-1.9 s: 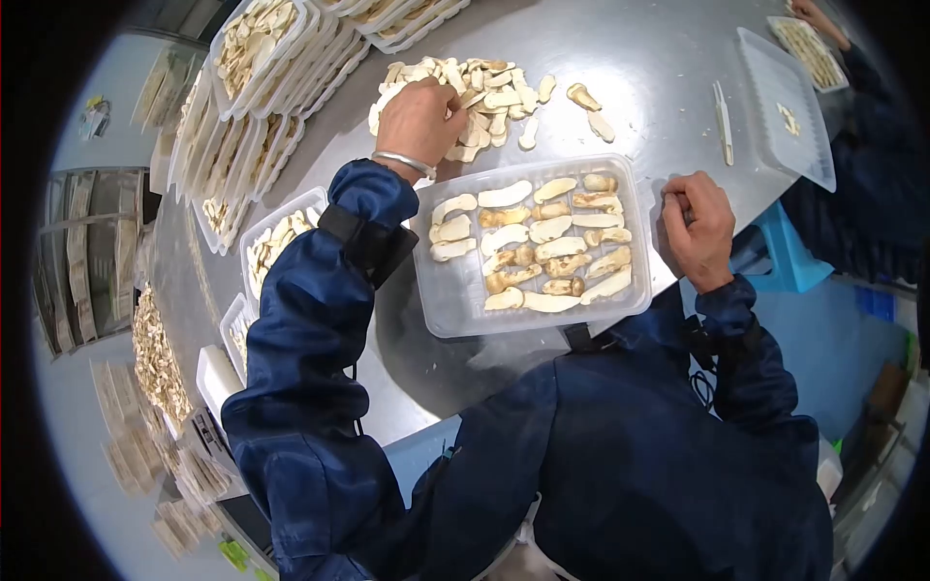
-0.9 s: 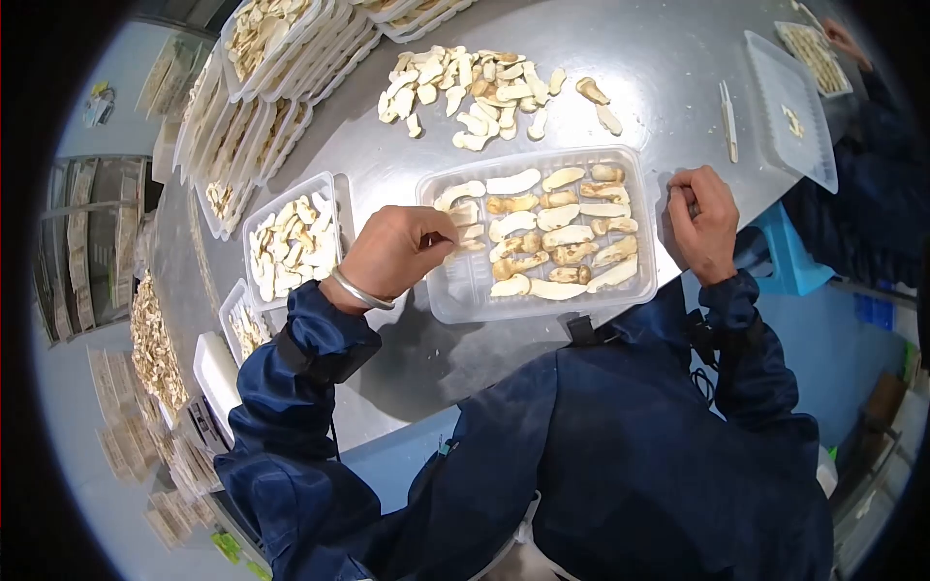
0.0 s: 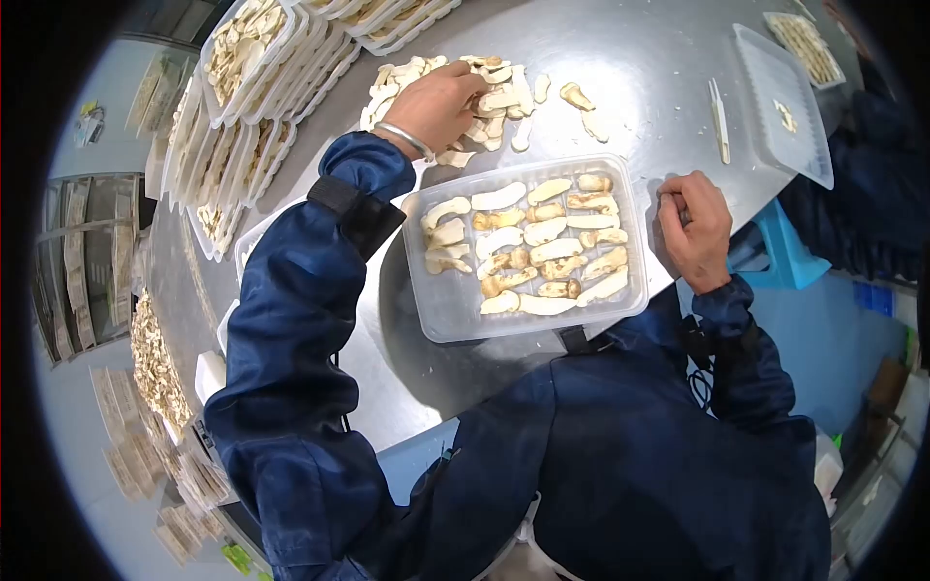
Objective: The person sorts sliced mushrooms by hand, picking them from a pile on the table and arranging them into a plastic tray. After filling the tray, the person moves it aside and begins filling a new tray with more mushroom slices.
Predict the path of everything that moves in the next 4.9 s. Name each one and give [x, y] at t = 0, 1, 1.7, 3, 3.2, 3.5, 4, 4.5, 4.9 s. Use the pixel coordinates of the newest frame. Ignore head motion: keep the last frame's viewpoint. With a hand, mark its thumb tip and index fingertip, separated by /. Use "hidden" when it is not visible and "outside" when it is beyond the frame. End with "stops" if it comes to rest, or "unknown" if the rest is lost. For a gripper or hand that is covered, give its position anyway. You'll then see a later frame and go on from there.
stubby brown mushroom slice: hidden [447, 157] [455, 151] [465, 311] stops
cream mushroom slice: hidden hidden hidden hidden hidden hidden [482, 114] [462, 275] [468, 288]
left hand: [463, 108]/[481, 91] [422, 159]/[420, 150] [451, 165]/[451, 145] [445, 321]/[452, 304] [444, 316]/[450, 305] [436, 195]/[442, 180] [469, 139]/[475, 130] [449, 280]/[453, 269] [454, 288]/[462, 279]

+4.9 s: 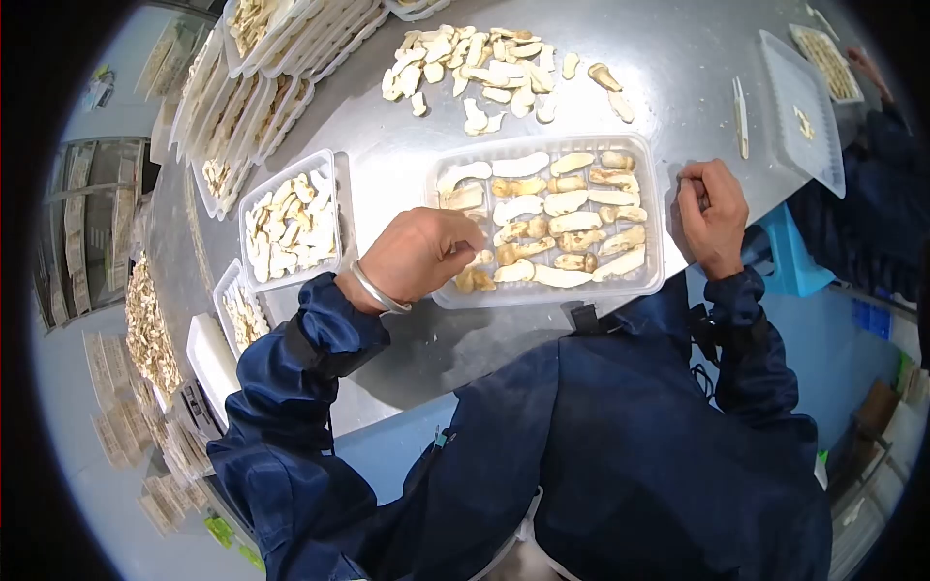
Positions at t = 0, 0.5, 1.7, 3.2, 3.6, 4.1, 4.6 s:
broad white mushroom slice: hidden hidden hidden [416, 87] [410, 85] [417, 110] [456, 176]
left hand: [467, 253]/[476, 244] [390, 108]/[390, 97] [453, 239]/[458, 232] [400, 86]/[396, 80] [411, 91]/[400, 81] [404, 111]/[400, 110] [443, 171]/[436, 165]

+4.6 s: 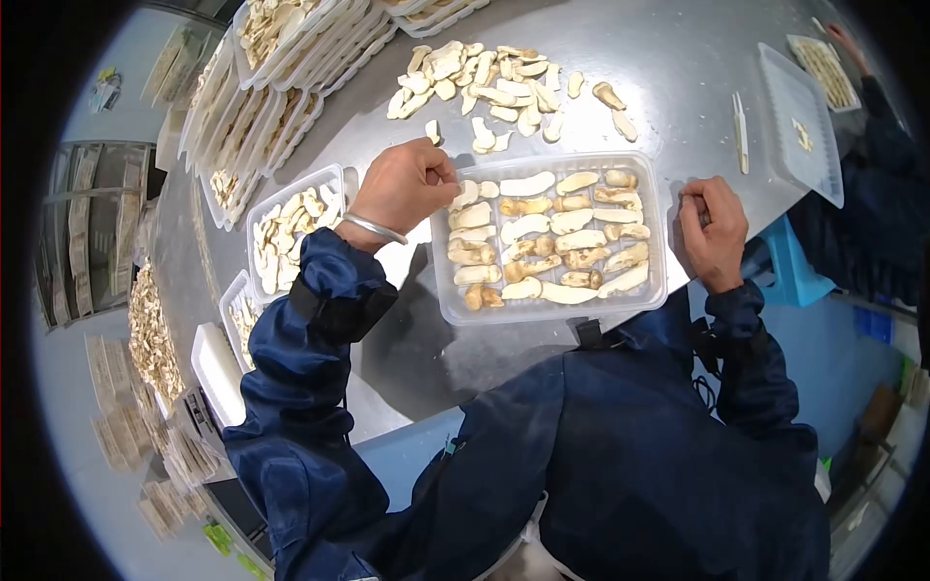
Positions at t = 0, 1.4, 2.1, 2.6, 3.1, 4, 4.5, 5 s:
small white mushroom slice: [433, 131] [507, 181] stops
short curved white mushroom slice: [482, 135] hidden [474, 135] [547, 175] stops
long cream mushroom slice: hidden hidden hidden hidden [495, 95] [612, 169] [621, 169] [613, 170]
left hand: [452, 189]/[446, 182] [491, 169]/[487, 162] [462, 133]/[465, 122] [531, 178]/[528, 164] [471, 92]/[486, 82] [591, 166]/[593, 157] [600, 160]/[606, 154] [586, 95]/[599, 85]

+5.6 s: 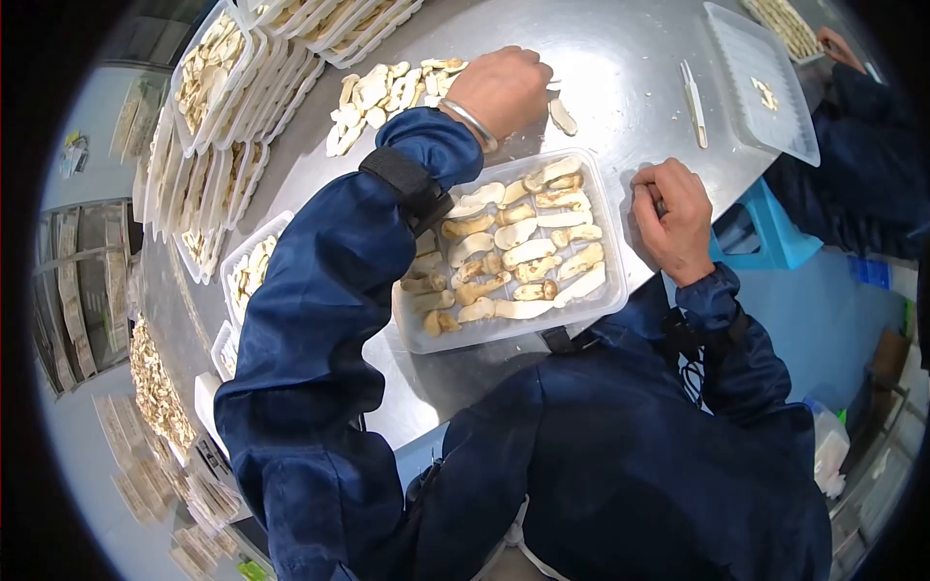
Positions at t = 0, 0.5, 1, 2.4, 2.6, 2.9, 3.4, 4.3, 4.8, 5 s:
brown-capped mushroom slice: [552, 86] [567, 185] stops
pale tapered mushroom slice: [562, 118] [562, 118] [565, 119] [569, 196] stops
yellowish mushroom slice: hidden hidden hidden hidden [481, 109] [483, 101] [594, 247] [580, 240] stops
cream mushroom slice: hidden hidden hidden hidden hidden hidden hidden [463, 118] [458, 122] [490, 155]
left hand: [539, 88]/[535, 79] [554, 185]/[549, 184] [549, 110]/[564, 101] [472, 106]/[481, 95] [471, 109]/[481, 99] [480, 104]/[490, 94] [578, 244]/[581, 235] [444, 126]/[456, 114] [468, 127]/[467, 122] [547, 248]/[548, 243]

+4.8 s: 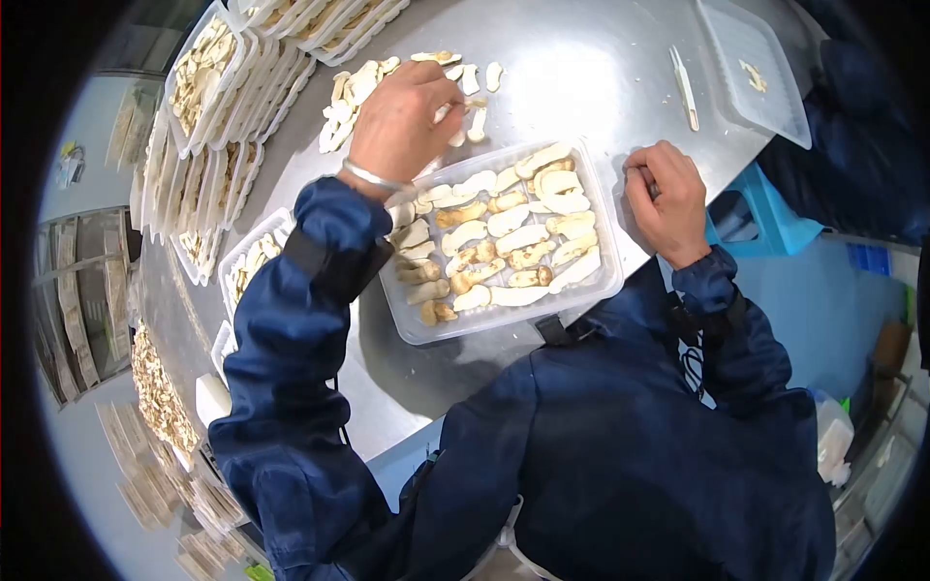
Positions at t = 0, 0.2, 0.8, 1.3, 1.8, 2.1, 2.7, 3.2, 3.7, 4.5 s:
cream mushroom slice: [448, 113] [479, 144] [577, 254] stops
oblong white mushroom slice: hidden hidden hidden [435, 112] [532, 201] [594, 271] [579, 274] stops
large curved white mushroom slice: hidden [439, 103] [439, 103] [439, 103] [439, 103] [439, 103] [440, 98] [449, 168] [507, 196] hidden
left hand: [457, 117]/[456, 111] [538, 231]/[538, 226] [482, 182]/[474, 170] [427, 117]/[434, 108] [564, 267]/[555, 259] [585, 266]/[573, 257] [415, 108]/[408, 97] [431, 159]/[431, 157] [483, 185]/[478, 182] [536, 163]/[560, 150]

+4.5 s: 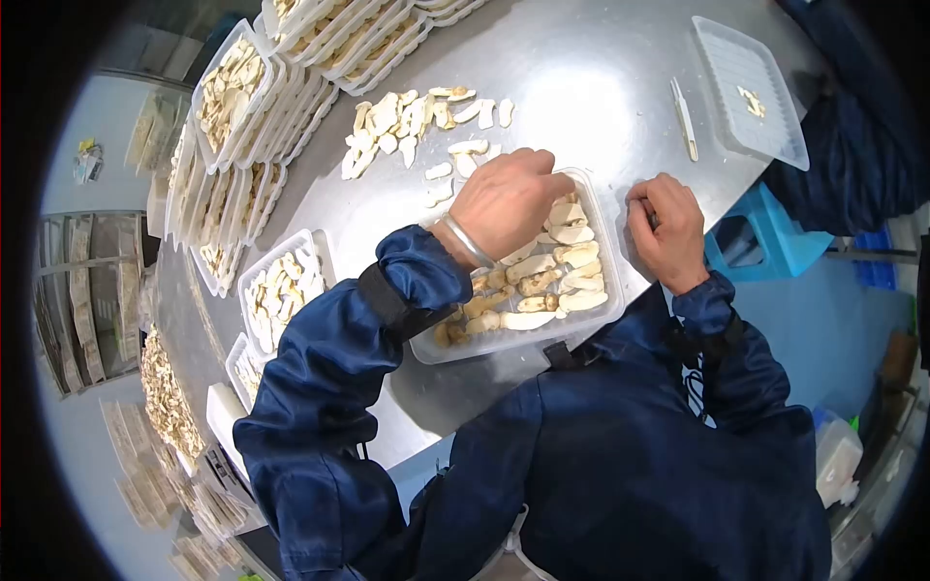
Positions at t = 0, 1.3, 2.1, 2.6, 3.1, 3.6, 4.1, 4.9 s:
small narrow white mushroom slice: hidden [435, 237] [466, 238] stops
small pale mushroom slice: hidden hidden hidden hidden hidden [434, 114] [434, 243] [435, 254]
left hand: [543, 197]/[566, 184] [413, 236]/[412, 235] [426, 154]/[425, 147] [446, 122]/[430, 111] [453, 122]/[439, 115] [425, 116]/[416, 113] [416, 245]/[415, 239] [435, 95]/[436, 83]

